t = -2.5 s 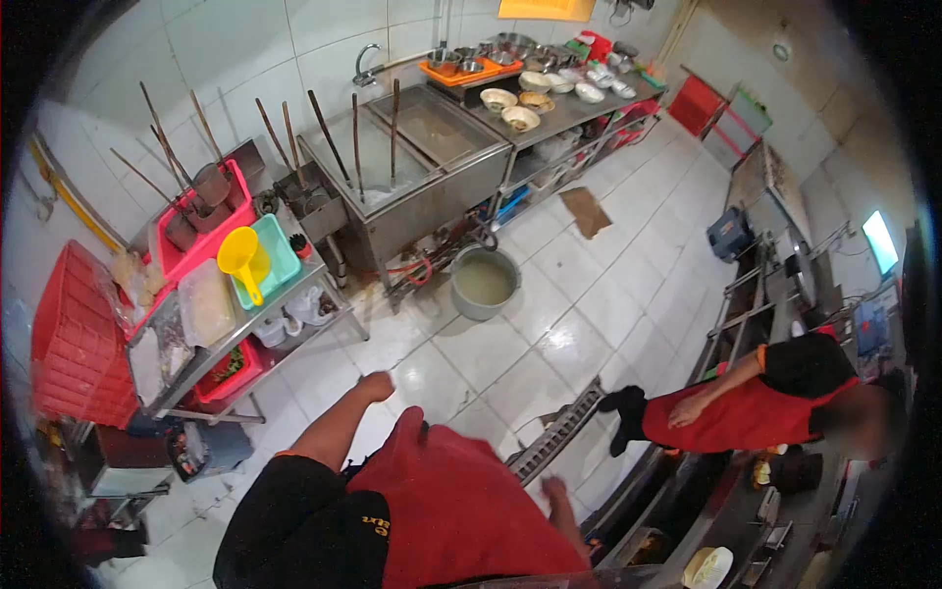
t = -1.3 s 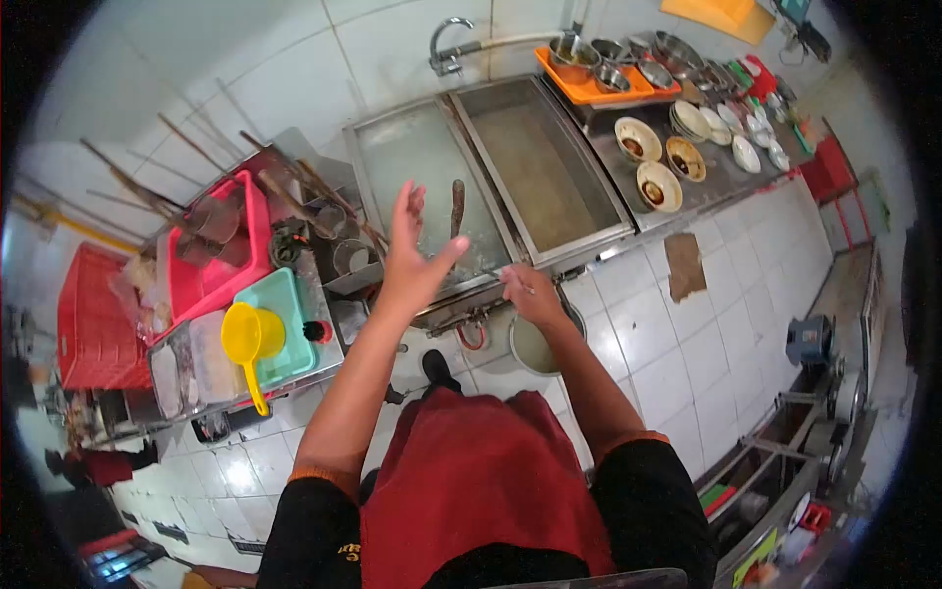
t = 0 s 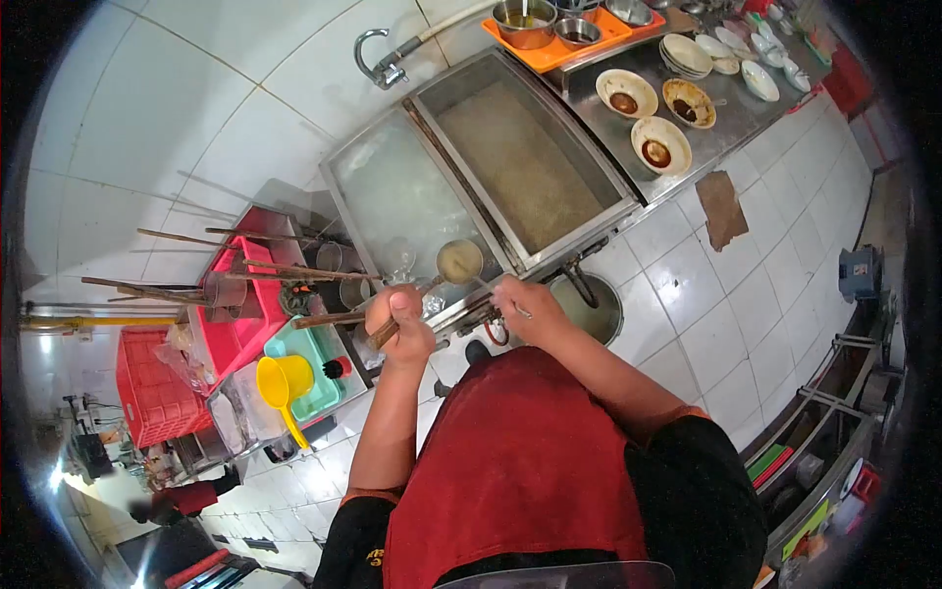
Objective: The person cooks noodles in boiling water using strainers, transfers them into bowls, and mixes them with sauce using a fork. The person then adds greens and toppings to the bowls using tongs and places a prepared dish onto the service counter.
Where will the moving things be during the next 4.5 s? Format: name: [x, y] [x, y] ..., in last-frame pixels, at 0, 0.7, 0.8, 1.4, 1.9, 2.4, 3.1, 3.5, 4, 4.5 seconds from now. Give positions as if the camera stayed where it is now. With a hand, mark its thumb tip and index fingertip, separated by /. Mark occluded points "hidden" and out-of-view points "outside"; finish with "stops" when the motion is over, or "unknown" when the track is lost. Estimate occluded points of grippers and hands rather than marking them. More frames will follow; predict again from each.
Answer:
wooden-handled metal noodle strainer: [439, 278] [426, 272] [416, 269] [426, 271] [435, 278] [414, 262] [408, 249] [406, 245] [409, 224] [542, 183]
long thin metal stirring stick: [517, 308] [506, 293] [493, 270] [485, 290] [487, 288] [514, 304] [517, 312] [591, 284] [603, 291] [620, 248]
left hand: [399, 294]/[406, 310] [378, 279]/[397, 289] [363, 284]/[383, 292] [366, 275]/[375, 291] [385, 269]/[401, 281] [392, 332]/[376, 319] [368, 263]/[376, 276] [371, 230]/[371, 254] [361, 173]/[360, 214] [531, 114]/[527, 147]
right hand: [499, 294]/[505, 291] [500, 286]/[512, 288] [514, 272]/[521, 275] [468, 289]/[479, 284] [494, 282]/[493, 281] [545, 329]/[545, 327] [556, 337]/[553, 337] [623, 312]/[614, 313] [635, 319]/[630, 321] [635, 258]/[635, 263]

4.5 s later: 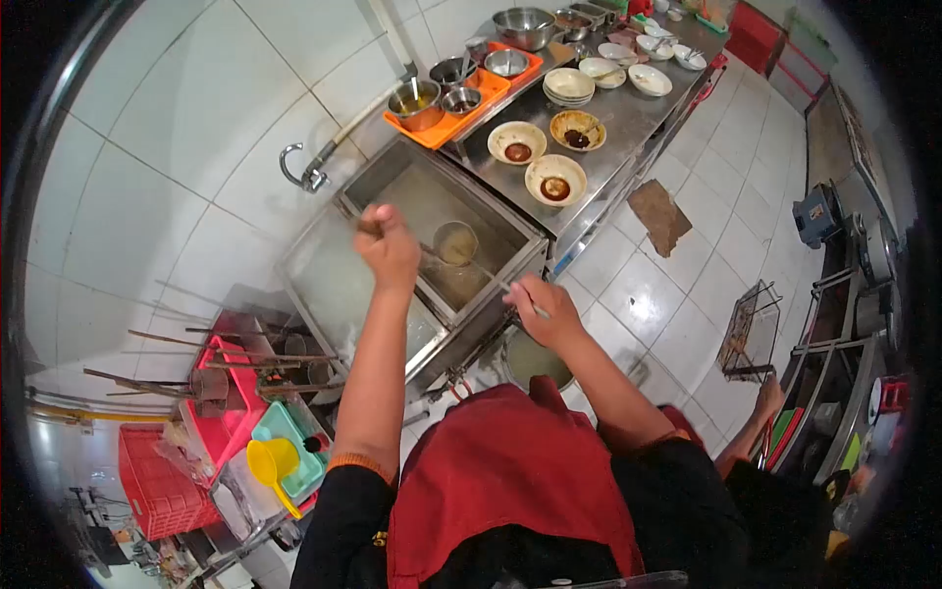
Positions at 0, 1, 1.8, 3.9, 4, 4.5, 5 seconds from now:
wooden-handled metal noodle strainer: [437, 247] [440, 255] [373, 225] [470, 250] [487, 246] [504, 238] [565, 116]
long thin metal stirring stick: [500, 283] [482, 279] [459, 289] hidden hidden hidden hidden
left hand: [380, 201]/[392, 225] [420, 200]/[418, 225] [338, 172]/[340, 209] [439, 455]/[446, 458] [452, 458]/[457, 455] [482, 443]/[482, 441] [528, 430]/[527, 430]
right hand: [515, 287]/[519, 291] [484, 274]/[492, 278] [492, 326]/[483, 314] [483, 270]/[487, 276] [497, 267]/[509, 275] [520, 260]/[525, 267] [616, 151]/[615, 162]

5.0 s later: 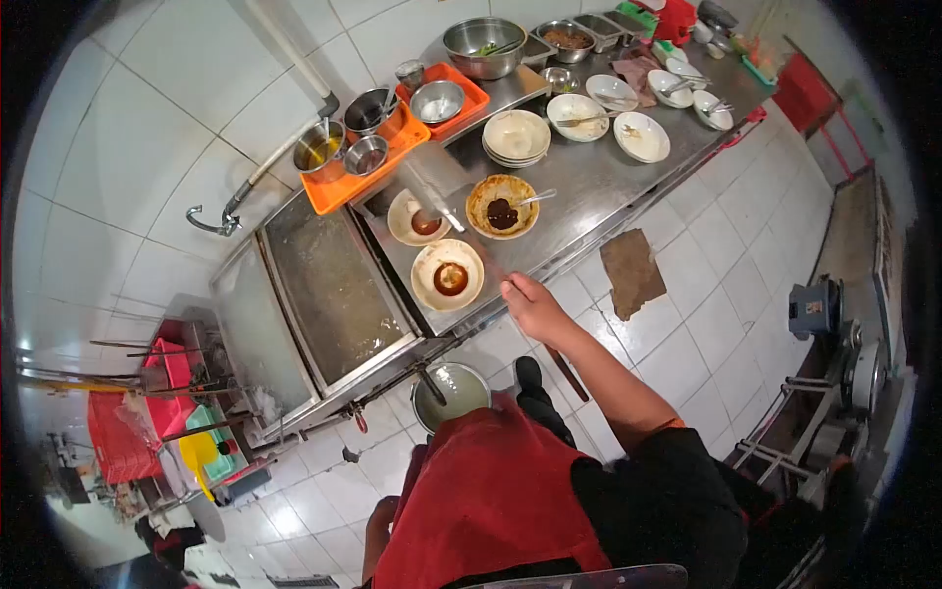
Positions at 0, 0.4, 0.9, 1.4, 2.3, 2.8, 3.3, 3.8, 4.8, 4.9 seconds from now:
wooden-handled metal noodle strainer: [450, 218] [486, 206] [440, 233] [276, 409] [225, 388] hidden hidden hidden hidden hidden
orange sauce-stained mixing bowl: [502, 208] [502, 208] [502, 208] [502, 208] [502, 208] [502, 208] [500, 207] [500, 199] [533, 170] [540, 165]
metal fork: [534, 197] [534, 197] [534, 197] [534, 197] [534, 197] [534, 197] [529, 201] [517, 196] [583, 124] [581, 111]
left hand: [394, 486]/[395, 484] [394, 481]/[392, 479] [416, 484]/[412, 483] [432, 521]/[437, 519] [397, 510]/[401, 506] [464, 383]/[465, 378] [518, 230]/[508, 224] [506, 218]/[492, 214] [499, 185]/[506, 180] [502, 174]/[512, 170]
right hand: [503, 280]/[505, 287] [529, 251]/[536, 256] [504, 287]/[508, 293] [295, 415]/[298, 417] [255, 398]/[250, 385] [547, 210]/[547, 204] [534, 197]/[536, 192] [523, 184]/[528, 187] [601, 110]/[606, 109] [605, 101]/[611, 99]

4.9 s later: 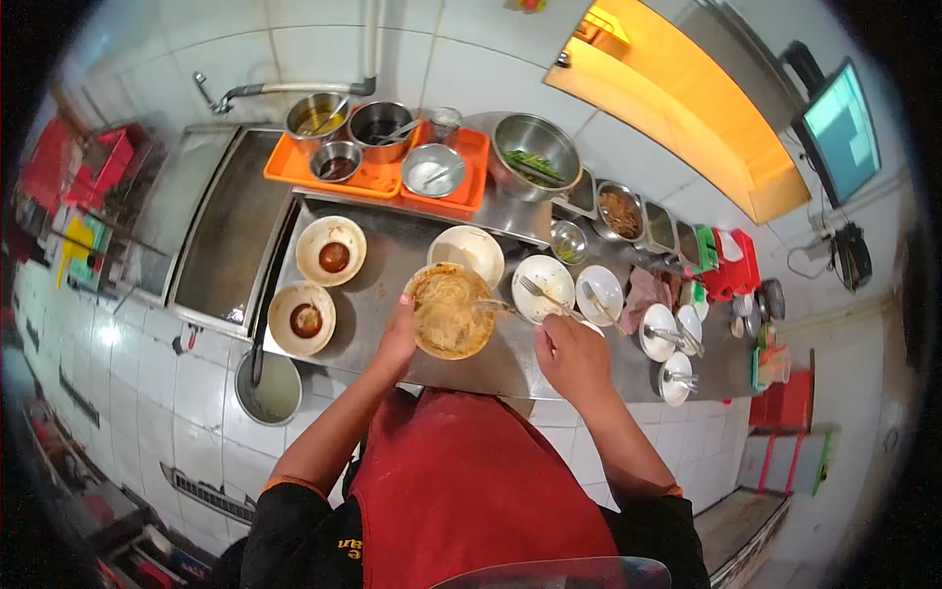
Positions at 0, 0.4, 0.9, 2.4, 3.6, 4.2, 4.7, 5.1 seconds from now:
orange sauce-stained mixing bowl: [449, 311] [470, 314] [493, 329] [532, 370] [524, 372] [554, 411] [572, 461] [562, 450]
metal fork: [514, 312] [528, 343] [548, 361] [553, 412] [556, 418] hidden hidden hidden
left hand: [403, 291]/[424, 291] [436, 290]/[458, 291] [468, 296]/[487, 307] [513, 329]/[527, 333] [509, 332]/[518, 340] [560, 379]/[566, 391] [592, 436]/[586, 448] [566, 410]/[566, 417]
right hand: [540, 329]/[550, 332] [542, 354]/[547, 359] [559, 378]/[563, 385] [554, 410]/[554, 419] [568, 424]/[564, 432] [560, 452]/[557, 453] [568, 506]/[568, 503] [566, 510]/[569, 510]

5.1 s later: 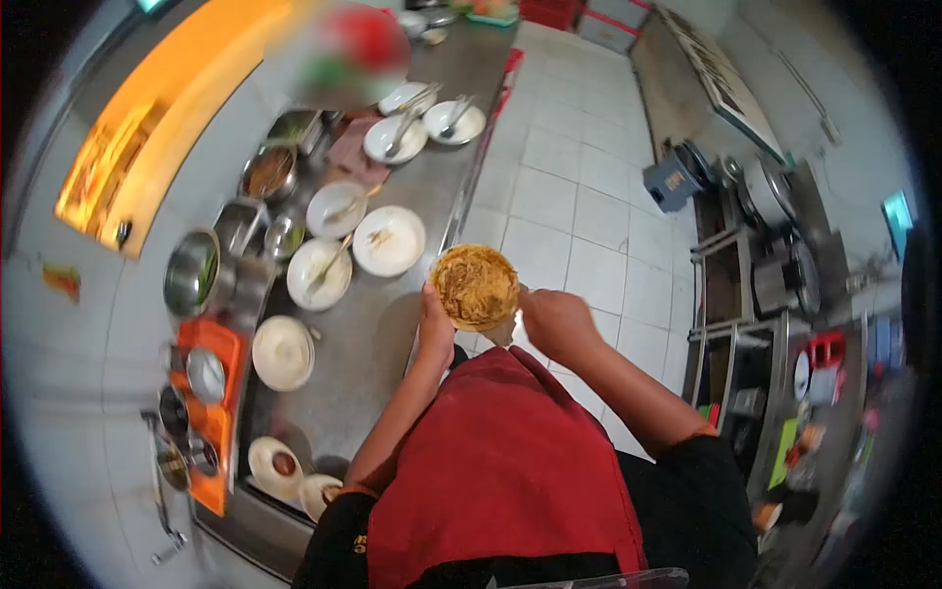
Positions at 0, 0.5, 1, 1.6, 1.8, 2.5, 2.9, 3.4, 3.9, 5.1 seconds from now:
orange sauce-stained mixing bowl: [474, 287] [429, 297] [466, 256] [440, 269] [431, 281] [441, 262] [443, 250] [437, 231] [410, 245] [384, 269]
metal fork: hidden [476, 266] [487, 237] [468, 230] [467, 205] [454, 246] [461, 227] [472, 200] [461, 208] [431, 247]
left hand: [424, 283]/[441, 275] [383, 310]/[396, 300] [427, 284]/[430, 268] [413, 306]/[407, 291] [407, 316]/[399, 300] [409, 302]/[401, 286] [406, 287]/[407, 268] [391, 259]/[398, 239] [372, 272]/[374, 255] [347, 289]/[355, 268]
right hand: [528, 310]/[531, 305] [497, 260]/[505, 259] [495, 225]/[499, 223] [474, 217]/[484, 214] [480, 191]/[486, 185] [456, 226]/[461, 221] [468, 206]/[474, 198] [476, 190]/[485, 183] [472, 200]/[487, 198] [432, 243]/[445, 237]

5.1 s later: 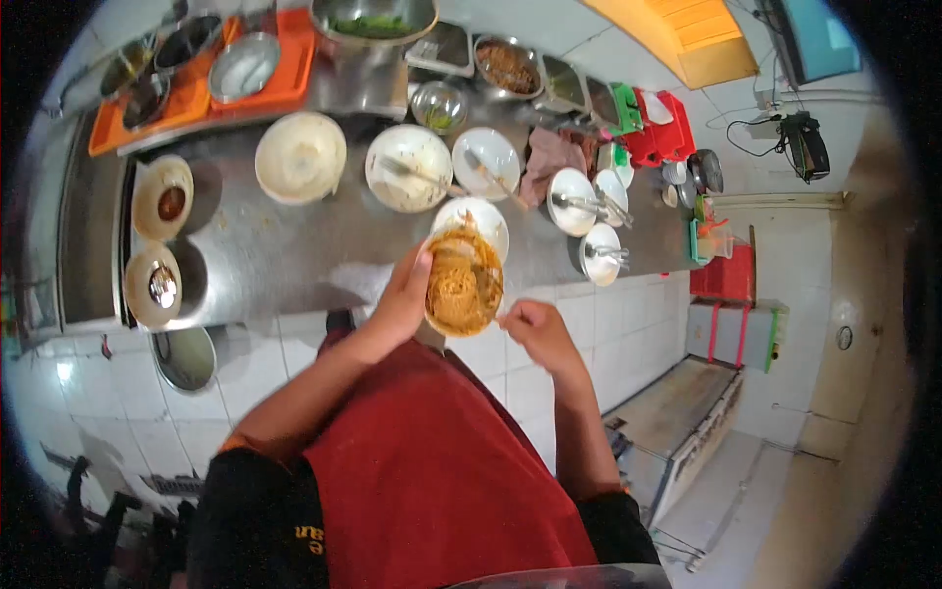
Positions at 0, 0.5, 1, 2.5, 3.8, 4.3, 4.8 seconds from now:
orange sauce-stained mixing bowl: [462, 281] [531, 262] [601, 247] [601, 216] [609, 196] [352, 272] [303, 266]
metal fork: [496, 317] [551, 277] [660, 250] [598, 233] [621, 194] [623, 204] [346, 270]
left hand: [426, 247]/[448, 237] [503, 226]/[505, 228] [586, 229]/[584, 224] [595, 194]/[586, 186] [609, 182]/[582, 171] [309, 302]/[321, 271] [255, 289]/[271, 276]
right hand: [502, 317]/[512, 328] [563, 279]/[568, 286] [674, 265]/[677, 273] [603, 235]/[604, 243] [634, 192]/[633, 192] [637, 221]/[636, 227] [372, 271]/[379, 270]

